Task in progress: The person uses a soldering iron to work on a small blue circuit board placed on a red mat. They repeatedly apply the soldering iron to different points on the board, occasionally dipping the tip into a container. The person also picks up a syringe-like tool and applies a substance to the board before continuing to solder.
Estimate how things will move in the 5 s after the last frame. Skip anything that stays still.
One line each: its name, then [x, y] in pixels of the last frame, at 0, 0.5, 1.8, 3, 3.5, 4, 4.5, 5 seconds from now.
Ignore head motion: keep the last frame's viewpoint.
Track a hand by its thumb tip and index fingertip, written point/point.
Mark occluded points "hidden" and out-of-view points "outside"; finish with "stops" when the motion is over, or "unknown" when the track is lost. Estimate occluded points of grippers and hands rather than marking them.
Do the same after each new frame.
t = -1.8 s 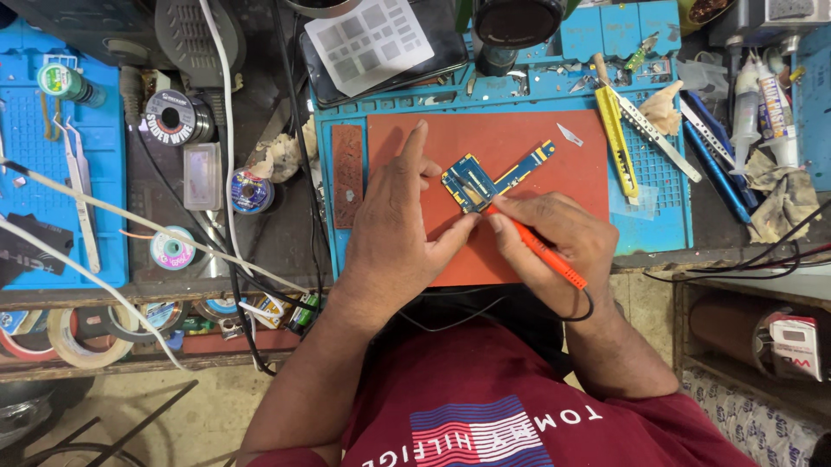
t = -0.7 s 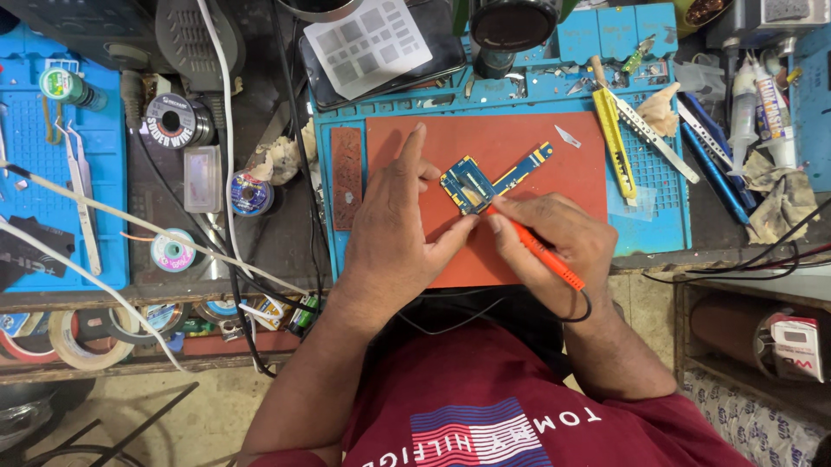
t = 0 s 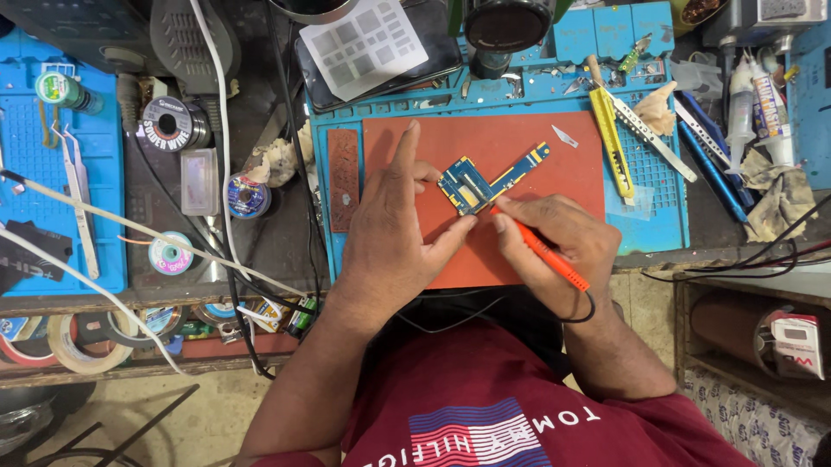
right hand: [498, 222]/[501, 198] [499, 224]/[502, 202] [508, 217]/[511, 198] [514, 221]/[516, 201] [514, 222]/[517, 202] [516, 226]/[518, 207] stops

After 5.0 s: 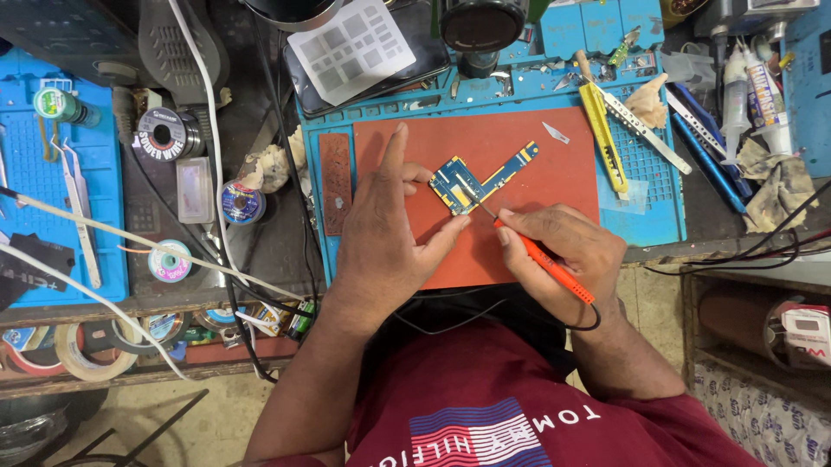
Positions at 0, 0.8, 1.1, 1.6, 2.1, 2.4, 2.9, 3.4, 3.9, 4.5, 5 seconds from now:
orange-handled soldering iron: [539, 256] [542, 258] [548, 255] [548, 257] [546, 262] [551, 258] [548, 264] [557, 262] [549, 268] [567, 258] [631, 212]
right hand: [510, 228]/[512, 208] [512, 230]/[513, 210] [514, 231]/[516, 209] [515, 232]/[517, 212] [518, 235]/[519, 215] [519, 235]/[520, 215] [521, 237]/[522, 219] [523, 238]/[525, 221] [522, 241]/[524, 226] [543, 232]/[542, 217] [647, 198]/[618, 199]

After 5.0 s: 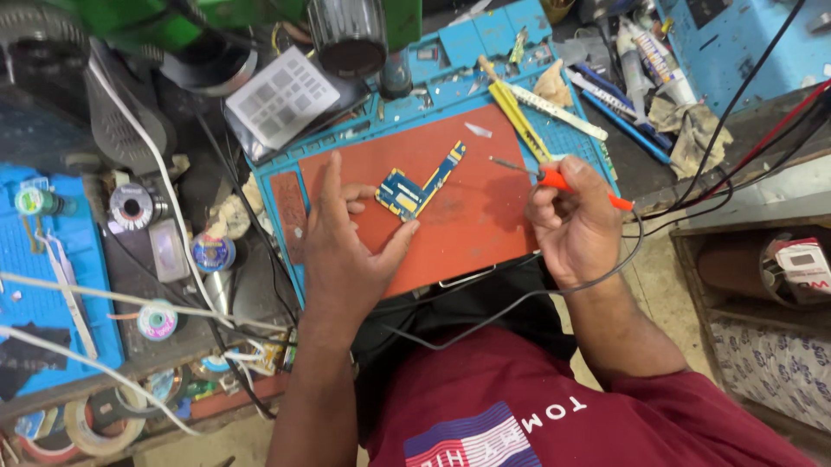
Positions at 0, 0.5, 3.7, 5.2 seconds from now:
orange-handled soldering iron: [566, 183] [558, 192] outside [636, 210]
right hand: [576, 167]/[551, 174] [575, 174]/[544, 180] outside [638, 218]/[644, 205]

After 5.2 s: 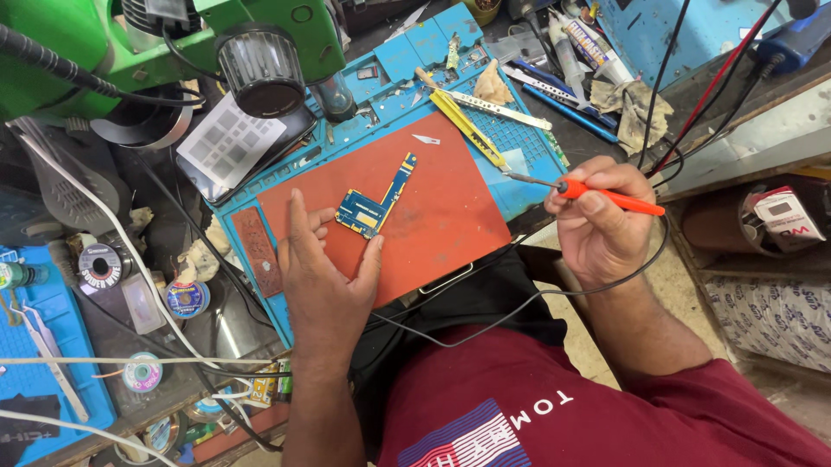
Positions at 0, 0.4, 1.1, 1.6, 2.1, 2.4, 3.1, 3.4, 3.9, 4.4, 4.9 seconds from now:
orange-handled soldering iron: [587, 193] [584, 193] outside outside outside [528, 5] [542, 10] [571, 28] [553, 184] [487, 244] [472, 243]
left hand: [378, 242]/[293, 191] [378, 242]/[294, 191] [379, 242]/[294, 191] [379, 240]/[296, 190] [384, 253]/[298, 187] [389, 257]/[298, 186] [390, 256]/[294, 187] [388, 256]/[295, 187] [381, 244]/[296, 189] [374, 242]/[301, 191] [385, 242]/[307, 192]
right hand: [590, 201]/[594, 188] [583, 200]/[594, 180] outside outside outside [512, 6]/[499, 0] [519, 10]/[511, 2] [544, 25]/[548, 7] [573, 173]/[546, 176] [455, 233]/[446, 222] [437, 233]/[435, 221]

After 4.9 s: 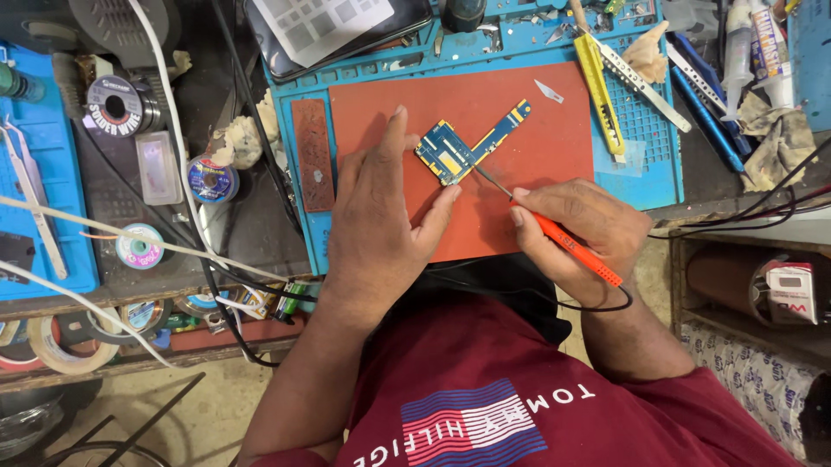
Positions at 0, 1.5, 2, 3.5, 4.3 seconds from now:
orange-handled soldering iron: [556, 233] [559, 212] [554, 223] [553, 214] [548, 211]
right hand: [518, 207]/[524, 195] [520, 188]/[524, 171] [516, 195]/[521, 183] [515, 189]/[518, 177] [511, 191]/[514, 178]

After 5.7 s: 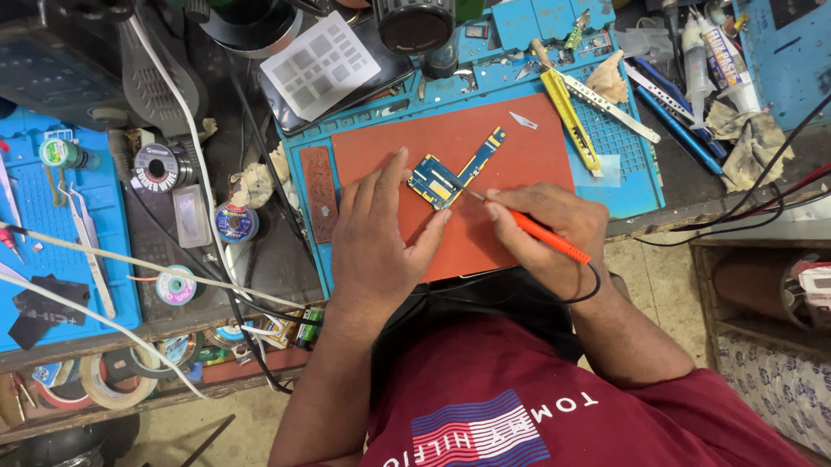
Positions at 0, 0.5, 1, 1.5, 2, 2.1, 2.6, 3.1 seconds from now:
orange-handled soldering iron: [528, 226] [522, 228] [521, 226] [521, 223] [513, 224] [514, 222] [511, 218] [505, 220]
right hand: [491, 210]/[493, 194] [486, 215]/[486, 196] [487, 210]/[487, 191] [481, 212]/[484, 191] [475, 216]/[478, 190] [475, 214]/[479, 186] [472, 215]/[475, 188] [468, 217]/[472, 188]

